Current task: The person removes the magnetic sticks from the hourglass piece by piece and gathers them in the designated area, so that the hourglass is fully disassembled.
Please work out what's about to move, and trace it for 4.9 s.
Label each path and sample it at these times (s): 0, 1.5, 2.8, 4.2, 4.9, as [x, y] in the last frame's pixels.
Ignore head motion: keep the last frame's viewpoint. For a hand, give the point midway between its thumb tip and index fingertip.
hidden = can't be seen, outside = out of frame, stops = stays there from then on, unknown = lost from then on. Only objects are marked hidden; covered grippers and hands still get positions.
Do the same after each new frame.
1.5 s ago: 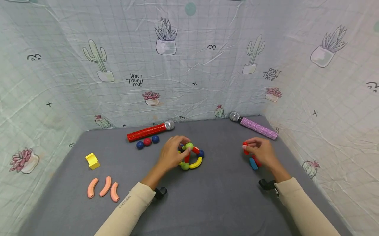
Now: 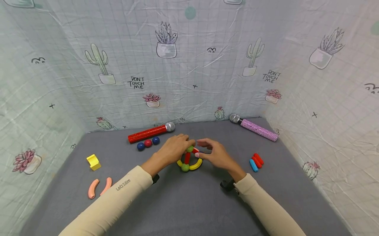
green magnetic ball: [190, 148] [189, 150] [185, 149] [135, 144] [132, 149]
left hand: [190, 149] [188, 151] [185, 150] [135, 146] [131, 148]
right hand: [195, 149] [183, 153] stops

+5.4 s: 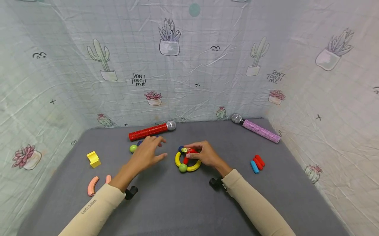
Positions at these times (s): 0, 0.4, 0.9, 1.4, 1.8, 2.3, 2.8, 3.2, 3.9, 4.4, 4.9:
short red magnetic stick: [192, 151] [193, 152] [193, 151] [194, 150] [204, 146] [238, 146] [260, 155] [263, 159] stops
left hand: [165, 150] [183, 155] stops
right hand: [184, 152] [188, 153] [191, 155] [192, 152] [203, 148] [238, 148] [260, 157] [264, 160] [235, 149] [193, 156] [185, 158]

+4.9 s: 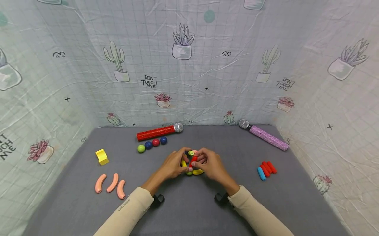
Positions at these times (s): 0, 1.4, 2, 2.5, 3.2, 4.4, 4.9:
short red magnetic stick: [194, 161] [251, 165] [250, 167] stops
short lime magnetic stick: [191, 153] [191, 153] [191, 153] [191, 153] [191, 153] [243, 164] [243, 164]
left hand: [190, 160] [191, 161] [191, 161] [190, 159] [190, 159] [190, 159] [191, 168]
right hand: [192, 161] [247, 164] [238, 159] [198, 155] [190, 152] [240, 159] [209, 164]

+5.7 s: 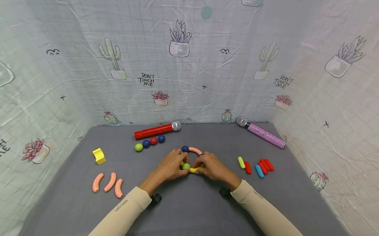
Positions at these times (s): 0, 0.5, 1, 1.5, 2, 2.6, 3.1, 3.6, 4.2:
curved yellow magnetic stick: [194, 170] [195, 168] [197, 168] [196, 167] [195, 169] [195, 170] [190, 171] [163, 171] [132, 181]
dark blue magnetic ball: hidden hidden [200, 154] [201, 157] [204, 160] [202, 164] [202, 165] stops
curved pink magnetic stick: [195, 150] [195, 150] [195, 149] [196, 148] [201, 150] [202, 151] [205, 153] [207, 158] [207, 160]
dark blue magnetic ball: [185, 149] [185, 149] [185, 147] [188, 146] [195, 147] [196, 147] [200, 147] [203, 148] [203, 150]
curved yellow magnetic stick: [182, 163] [182, 163] [180, 152] [181, 150] [186, 145] [186, 145] [191, 143] [194, 143] [196, 144]
green magnetic ball: [186, 167] [186, 167] [183, 164] [178, 161] [177, 151] [177, 149] [181, 146] [184, 144] [186, 144]
left hand: [187, 168] [187, 168] [184, 166] [180, 162] [177, 152] [196, 170] [194, 172] [166, 172] [137, 181]
right hand: [192, 172] [192, 171] [194, 170] [197, 158] [199, 162] [201, 162] [201, 163] [203, 155] [202, 153]

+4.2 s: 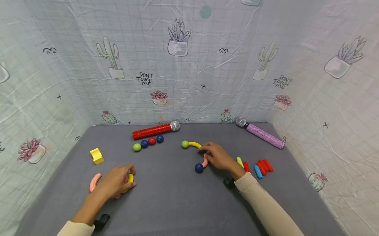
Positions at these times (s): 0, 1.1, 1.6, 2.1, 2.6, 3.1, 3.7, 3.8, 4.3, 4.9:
dark blue magnetic ball: [199, 168] [184, 168] [178, 164] [161, 147] [160, 146] stops
curved pink magnetic stick: [205, 161] [195, 169] [190, 169] [190, 170] [187, 171] [190, 172] [166, 171] [158, 173] [146, 177] [131, 183]
dark blue magnetic ball: [202, 150] [203, 160] [201, 162] [200, 164] [198, 167] [195, 168] [195, 169] [195, 169] [192, 171] [184, 174]
curved yellow magnetic stick: [195, 144] [202, 149] [204, 153] [205, 153] [204, 162] [202, 164] [204, 163] [204, 163] [202, 167] [195, 174]
green magnetic ball: [185, 144] [196, 144] [201, 146] [201, 147] [202, 150] [203, 152] [203, 153] [203, 153] [204, 156] [202, 164]
left hand: [135, 181] [188, 171] [181, 166] [163, 150] [176, 153] [189, 173] [169, 173] [163, 174] [139, 177] [178, 174]
right hand: [200, 154] [198, 163] [196, 165] [197, 166] [196, 168] [194, 169] [201, 157] [203, 158] [200, 163] [197, 169]

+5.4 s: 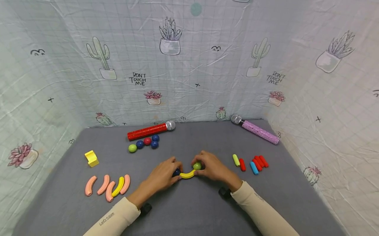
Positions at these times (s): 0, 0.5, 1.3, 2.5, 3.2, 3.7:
dark blue magnetic ball: [176, 172] [153, 155] [147, 148] stops
curved yellow magnetic stick: [187, 175] [186, 174] [184, 175] [179, 177] [142, 176] [140, 177]
green magnetic ball: [197, 166] [197, 168] [195, 170] [191, 172] [188, 171] [173, 152]
left hand: [181, 175] [157, 158] [148, 150] [183, 179] [147, 178] [142, 179]
right hand: [192, 170] [192, 171] [191, 172] [189, 174] [186, 172] [171, 154]

